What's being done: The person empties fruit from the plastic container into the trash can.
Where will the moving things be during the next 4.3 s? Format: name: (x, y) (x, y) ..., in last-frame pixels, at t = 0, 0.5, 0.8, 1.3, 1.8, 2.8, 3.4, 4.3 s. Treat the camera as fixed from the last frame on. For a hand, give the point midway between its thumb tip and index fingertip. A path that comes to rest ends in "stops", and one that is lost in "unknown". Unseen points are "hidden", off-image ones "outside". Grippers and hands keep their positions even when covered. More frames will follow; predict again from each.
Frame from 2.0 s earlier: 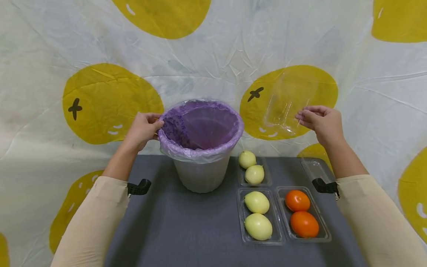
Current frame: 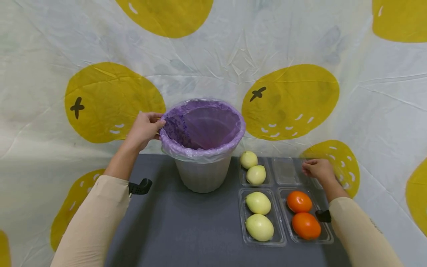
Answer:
right hand: (309, 165) (309, 167) (310, 167) (310, 161) (294, 158) (273, 165) (270, 169) (274, 163)

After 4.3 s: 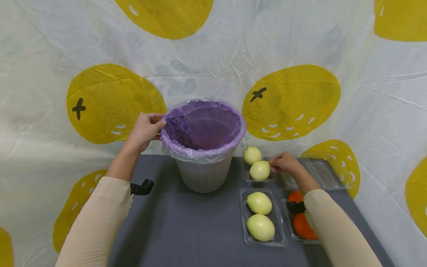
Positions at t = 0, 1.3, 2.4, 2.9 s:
clear plastic container: (259, 167) (267, 149) (276, 119) (266, 104)
pale yellow lemon: (252, 156) (261, 136) (268, 104) (258, 89)
pale yellow lemon: (260, 171) (269, 153) (278, 123) (268, 108)
right hand: (275, 164) (287, 144) (297, 113) (289, 98)

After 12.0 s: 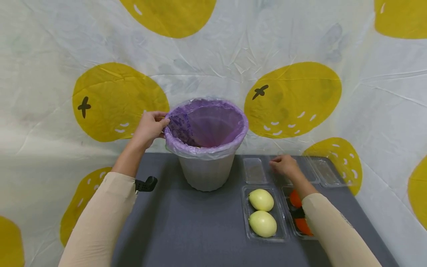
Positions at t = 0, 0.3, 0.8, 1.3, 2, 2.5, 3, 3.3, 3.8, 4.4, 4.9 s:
clear plastic container: (305, 213) (305, 213) (305, 213) (305, 213) (305, 213) (305, 213) (307, 212) (307, 211) (309, 210) (301, 190) (291, 173)
orange fruit: (296, 199) (296, 199) (296, 199) (296, 199) (296, 199) (296, 199) (301, 199) (301, 200) (303, 196) (295, 177) (286, 159)
orange fruit: (303, 226) (303, 226) (303, 226) (303, 226) (303, 226) (303, 226) (310, 222) (310, 222) (313, 220) (303, 200) (292, 181)
right hand: (276, 164) (281, 160) (292, 165) (308, 175) (327, 194) (327, 206) (322, 210) (322, 211) (325, 208) (316, 187) (307, 170)

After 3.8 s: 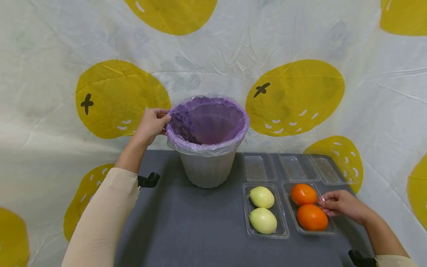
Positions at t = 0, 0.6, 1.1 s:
clear plastic container: (310, 208) (302, 188) (292, 171)
orange fruit: (304, 194) (296, 176) (287, 157)
orange fruit: (312, 217) (303, 198) (292, 179)
right hand: (325, 206) (316, 185) (307, 168)

